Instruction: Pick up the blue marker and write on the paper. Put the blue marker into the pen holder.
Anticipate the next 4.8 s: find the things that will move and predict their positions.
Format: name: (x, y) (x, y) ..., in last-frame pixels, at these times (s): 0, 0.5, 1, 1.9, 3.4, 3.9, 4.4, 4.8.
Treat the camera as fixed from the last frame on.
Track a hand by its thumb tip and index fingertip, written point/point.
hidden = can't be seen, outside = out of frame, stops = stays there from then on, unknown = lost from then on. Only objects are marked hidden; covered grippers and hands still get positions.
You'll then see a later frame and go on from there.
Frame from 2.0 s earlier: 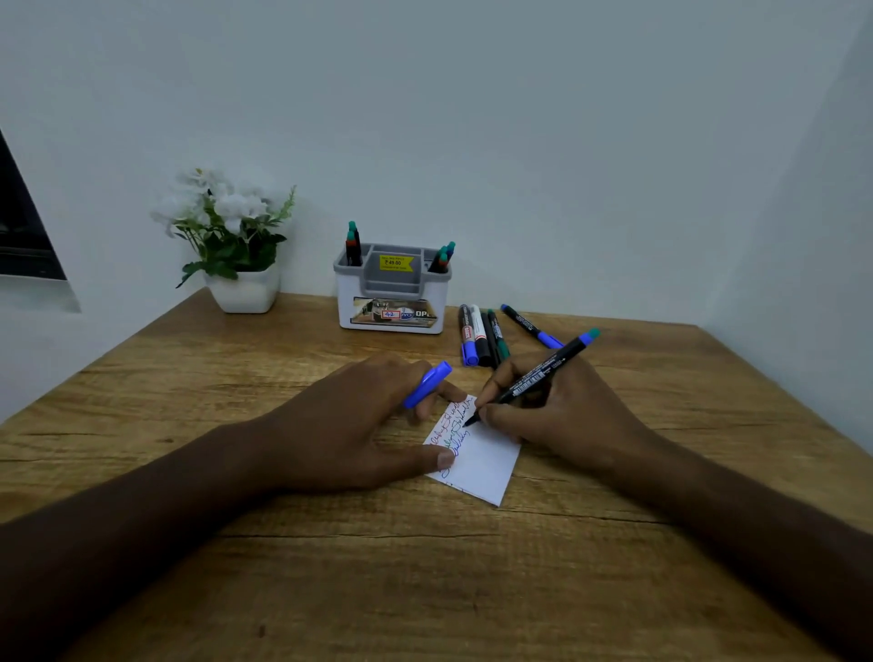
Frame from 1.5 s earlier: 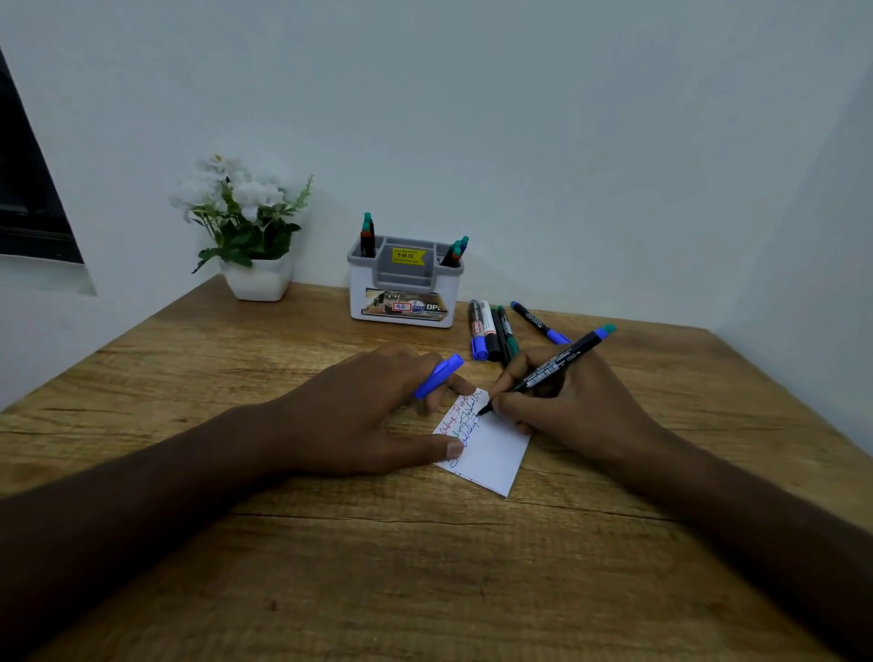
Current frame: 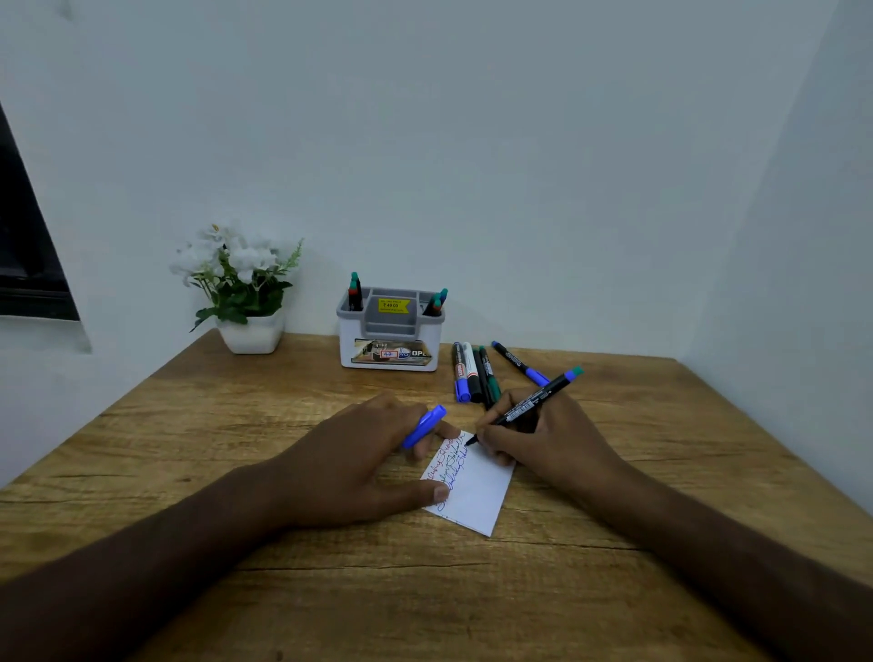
slim black marker with blue and teal end: (528, 404) (530, 402) (532, 398) (542, 404) (481, 251) (431, 261) (421, 292) (421, 292)
slim blue marker cap: (424, 426) (426, 427) (426, 428) (439, 431) (446, 276) (413, 283) hidden hidden
left hand: (452, 493)/(433, 454) (452, 495)/(432, 467) (449, 494)/(423, 465) (438, 440)/(441, 450) (422, 487)/(460, 439) stops
right hand: (491, 434)/(486, 438) (492, 429)/(486, 432) (495, 426)/(493, 432) (498, 410)/(491, 412) (498, 237)/(491, 242) (443, 242)/(443, 259) (463, 255)/(464, 268) (463, 407)/(462, 387)

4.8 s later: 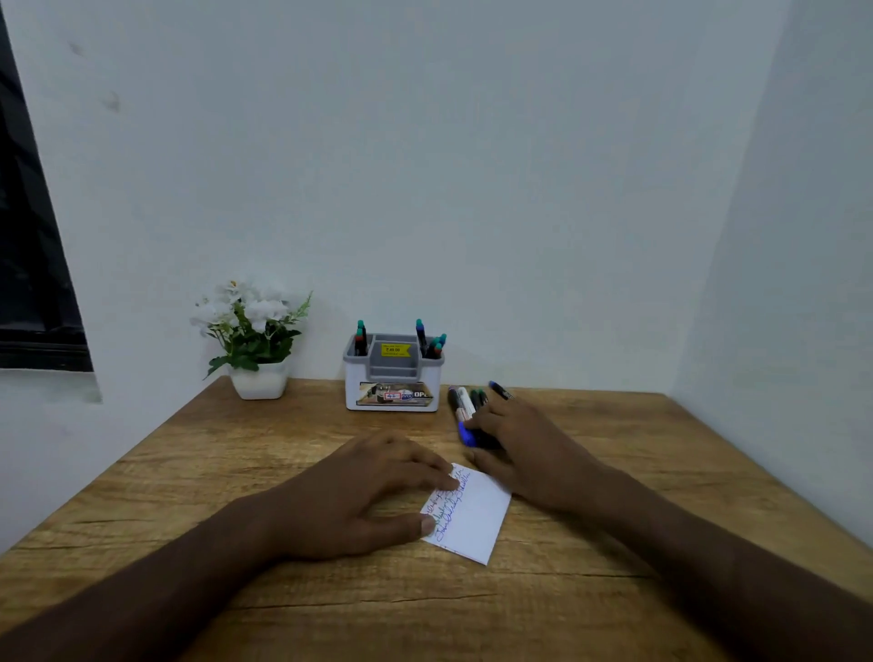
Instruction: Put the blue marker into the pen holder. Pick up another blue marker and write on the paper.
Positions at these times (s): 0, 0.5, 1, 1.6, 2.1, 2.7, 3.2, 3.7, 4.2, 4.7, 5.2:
slim black marker with blue and teal end: (501, 392) (501, 392) (526, 409) (549, 352) (445, 442) (484, 414) (491, 436) (523, 432) (508, 469) (489, 477) (484, 479)
thick black and silver marker with blue end: (460, 416) (463, 430) stops
white marker with black cap: (468, 407) (473, 420) (471, 430) stops
small folded white paper with writing: (467, 513) (463, 522) (463, 521) (463, 521) (463, 521) (463, 521) (463, 521) (462, 516) (442, 515) stops
slim blue marker cap: (534, 417) (534, 417) (535, 418) (585, 357) (480, 447) (447, 454) (443, 459) (425, 453) (413, 454) stops
thick blue marker cap: (467, 434) (474, 455) stops
left hand: (436, 521)/(462, 481) (421, 523)/(461, 510) (443, 518)/(458, 513) (453, 516)/(472, 469) (445, 460)/(456, 478) (452, 473)/(450, 479) (441, 470)/(443, 470) (446, 501)/(431, 495) (420, 501)/(411, 494) (430, 510)/(418, 493) (425, 512)/(418, 491)
right hand: (465, 446)/(463, 427) (459, 454)/(460, 442) (533, 426)/(532, 424) (573, 369)/(558, 353) (496, 474)/(455, 441) (464, 433)/(449, 432) (464, 441)/(447, 450) (497, 428)/(482, 446) (470, 494)/(463, 496) (459, 503)/(459, 506) (447, 505)/(447, 507)

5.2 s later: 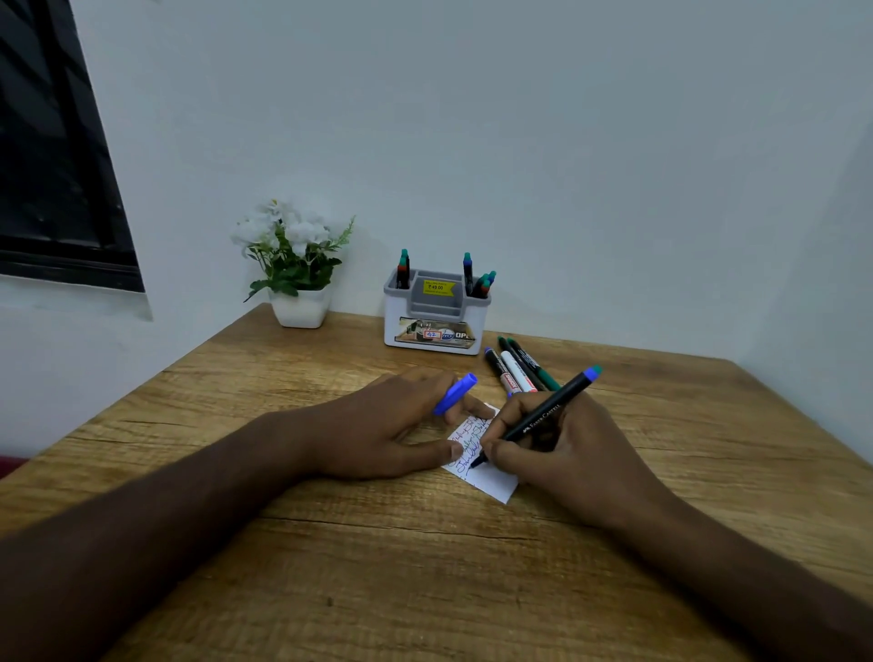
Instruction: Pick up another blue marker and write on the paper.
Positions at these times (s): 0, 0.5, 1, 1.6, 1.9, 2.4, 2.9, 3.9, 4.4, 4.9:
slim black marker with blue and teal end: (539, 415) (544, 414) (544, 411) (544, 406) (548, 404) (550, 400) (552, 398) (586, 373) (545, 389) (502, 364)
small folded white paper with writing: (482, 457) (482, 457) (482, 457) (482, 457) (482, 457) (482, 457) (482, 457) (482, 457) (482, 457) (501, 466)
slim blue marker cap: (456, 393) (456, 395) (455, 396) (455, 395) (455, 396) (456, 397) (457, 398) (466, 399) (477, 406) (461, 388)
left hand: (462, 449)/(456, 428) (463, 449)/(454, 430) (465, 450)/(456, 432) (465, 449)/(459, 432) (465, 452)/(457, 434) (463, 451)/(452, 434) (465, 453)/(455, 435) (466, 419)/(460, 423) (474, 417)/(470, 426) (461, 393)/(484, 420)
right hand: (487, 444)/(487, 445) (495, 444)/(495, 447) (498, 442)/(498, 445) (503, 434)/(504, 440) (502, 432)/(503, 437) (503, 429)/(503, 432) (511, 431)/(505, 431) (553, 379)/(530, 382) (506, 397)/(504, 393) (498, 438)/(498, 422)

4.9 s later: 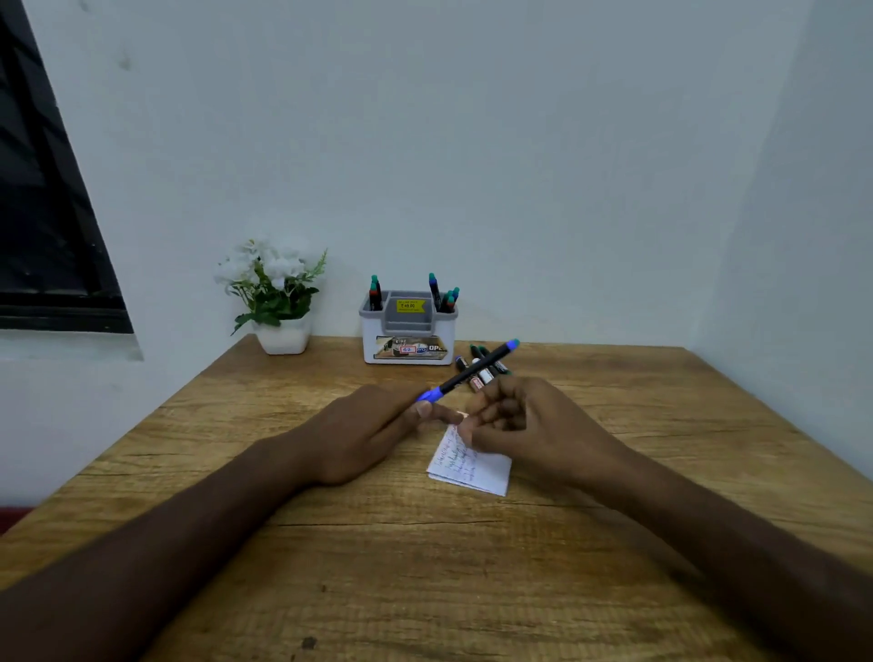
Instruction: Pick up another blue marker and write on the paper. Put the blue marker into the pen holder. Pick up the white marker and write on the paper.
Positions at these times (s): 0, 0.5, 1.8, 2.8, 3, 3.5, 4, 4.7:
slim black marker with blue and teal end: (469, 371) (371, 284) (362, 301) stops
thick black and silver marker with blue end: (473, 379) (473, 379) (473, 379) (445, 351) (480, 391) (485, 389) (513, 375) (506, 400)
small folded white paper with writing: (471, 461) (447, 452) (456, 447) (456, 447) (456, 447) (456, 447) (456, 447) (445, 445)
thick blue marker cap: (486, 398) (486, 398) (486, 398) hidden hidden hidden (382, 422) (394, 427)
left hand: (430, 400)/(452, 423) (348, 306)/(370, 342) (458, 323)/(453, 325) (419, 363)/(423, 385) (449, 396)/(447, 416) (449, 401)/(468, 378) (426, 442)/(440, 417) (442, 455)/(447, 412)
right hand: (466, 437)/(465, 423) (432, 467)/(411, 424) (442, 461)/(436, 431) (458, 439)/(455, 419) (465, 396)/(452, 413) (479, 387)/(453, 410) (498, 381)/(487, 387) (485, 409)/(480, 420)

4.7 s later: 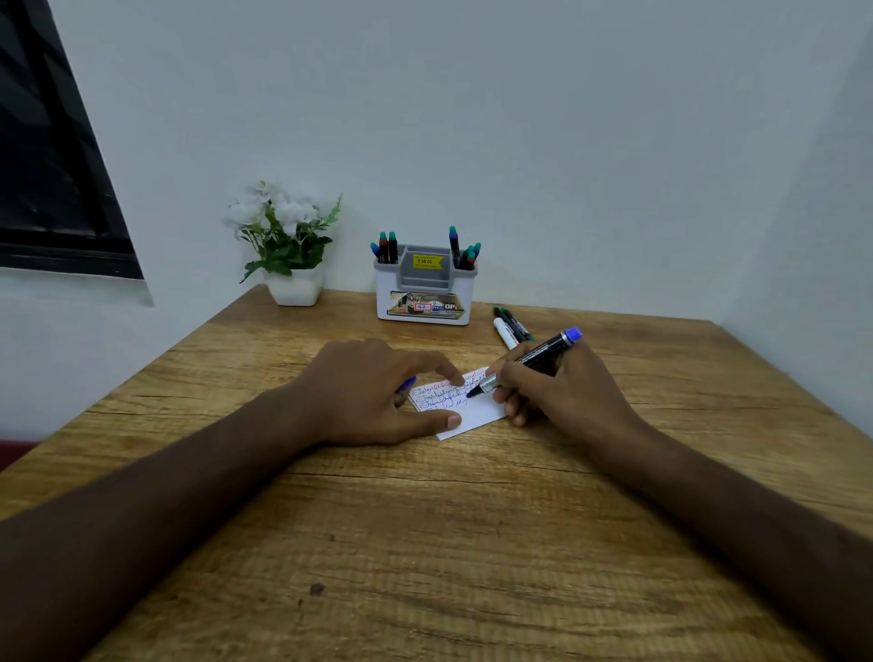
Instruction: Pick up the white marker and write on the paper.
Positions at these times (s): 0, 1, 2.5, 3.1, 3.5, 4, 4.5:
thick black and silver marker with blue end: (525, 362) (532, 358) (552, 350) (550, 331) (528, 343) (520, 345) (508, 356)
thick blue marker cap: (406, 384) (405, 383) (405, 382) (405, 384) (400, 363) (415, 348) (431, 367)
left hand: (457, 413)/(463, 370) (457, 413)/(461, 371) (458, 415)/(462, 375) (458, 411)/(463, 373) (450, 391)/(442, 353) (426, 358)/(455, 333) (445, 377)/(463, 350)
right hand: (503, 370)/(497, 381) (509, 367)/(502, 382) (529, 361)/(518, 376) (520, 329)/(505, 337) (499, 339)/(483, 349) (493, 352)/(483, 348) (474, 363)/(475, 366)

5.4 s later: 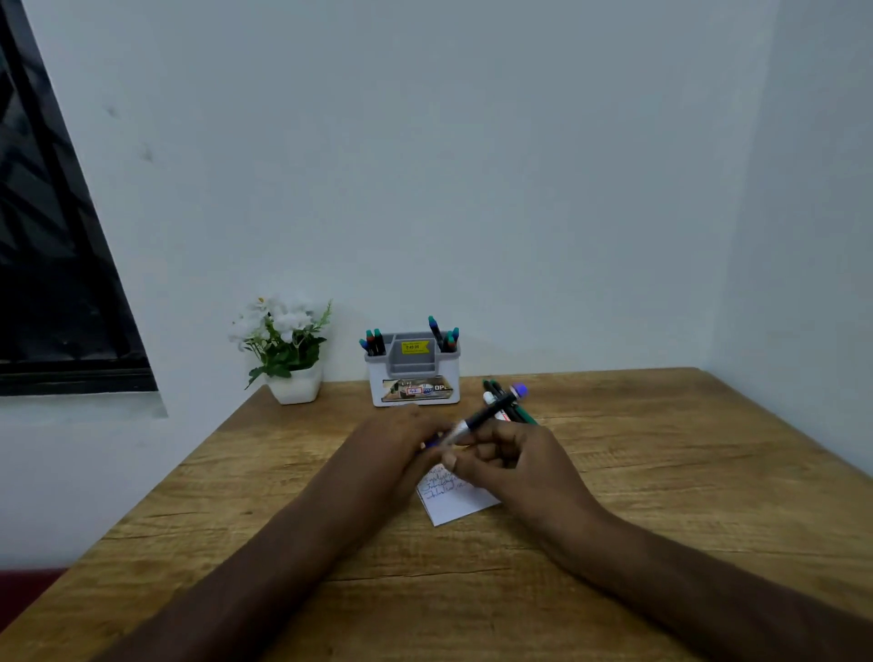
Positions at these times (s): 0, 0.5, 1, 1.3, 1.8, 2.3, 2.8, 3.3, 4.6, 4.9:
thick black and silver marker with blue end: (477, 416) (378, 408) (375, 417) (371, 388) (403, 303) (422, 339) stops
white marker with black cap: (496, 408) (496, 408) (496, 408) (496, 408) (496, 408) (496, 408) (496, 410) (516, 436) (492, 429) (496, 421)
thick blue marker cap: (434, 444) (390, 454) (387, 456) (394, 426) (408, 342) hidden hidden hidden hidden hidden
left hand: (451, 446)/(459, 422) (399, 422)/(389, 401) (400, 421)/(387, 426) (396, 395)/(388, 379) (407, 305)/(394, 273) (413, 294)/(398, 268) (442, 492)/(451, 479) (439, 494)/(453, 474) (451, 469)/(444, 446) (454, 459)/(443, 444)
right hand: (446, 458)/(454, 444) (447, 469)/(450, 456) (448, 470)/(448, 460) (449, 469)/(450, 464) (450, 465)/(450, 464) (451, 466)/(451, 463) (489, 440)/(480, 429) (521, 434)/(520, 422) (467, 442)/(448, 435) (474, 432)/(454, 429)

